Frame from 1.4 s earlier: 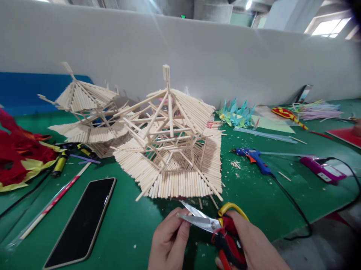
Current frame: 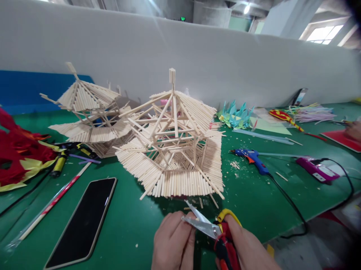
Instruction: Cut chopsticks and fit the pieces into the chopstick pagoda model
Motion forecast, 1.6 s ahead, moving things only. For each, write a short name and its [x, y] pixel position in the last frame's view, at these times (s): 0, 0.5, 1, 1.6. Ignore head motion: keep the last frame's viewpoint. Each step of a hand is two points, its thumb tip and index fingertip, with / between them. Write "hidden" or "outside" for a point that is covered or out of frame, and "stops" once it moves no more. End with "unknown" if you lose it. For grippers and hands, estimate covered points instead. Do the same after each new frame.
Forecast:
red and yellow scissors: [218, 232] [217, 234] [223, 227] [222, 229]
right hand: [222, 260]/[219, 231] [223, 262]/[224, 241] [226, 256]/[227, 230] [229, 260]/[230, 233]

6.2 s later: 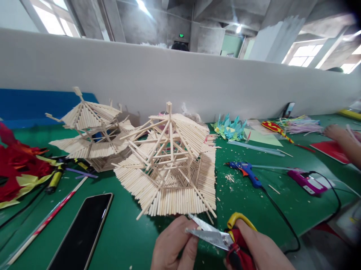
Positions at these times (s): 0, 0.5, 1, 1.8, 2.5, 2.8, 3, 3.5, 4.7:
red and yellow scissors: [228, 241] [226, 244] [224, 244] [225, 245] [225, 249] [222, 250] [220, 251] [220, 256] [224, 247]
right hand: [232, 255]/[230, 245] [232, 267]/[225, 239] [230, 267]/[225, 245] outside/[230, 254] outside/[231, 256] outside/[221, 245] outside/[217, 241] outside/[215, 249] outside/[233, 256]

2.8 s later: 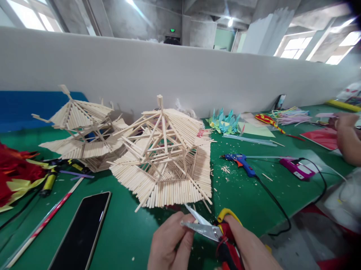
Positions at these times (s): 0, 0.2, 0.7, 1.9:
left hand: [192, 229]/[202, 232] [188, 230]/[199, 228] [189, 232]/[195, 228] [187, 226]/[198, 229]
right hand: [222, 264]/[217, 230] [223, 262]/[213, 227] [221, 256]/[213, 235] [226, 262]/[228, 238]

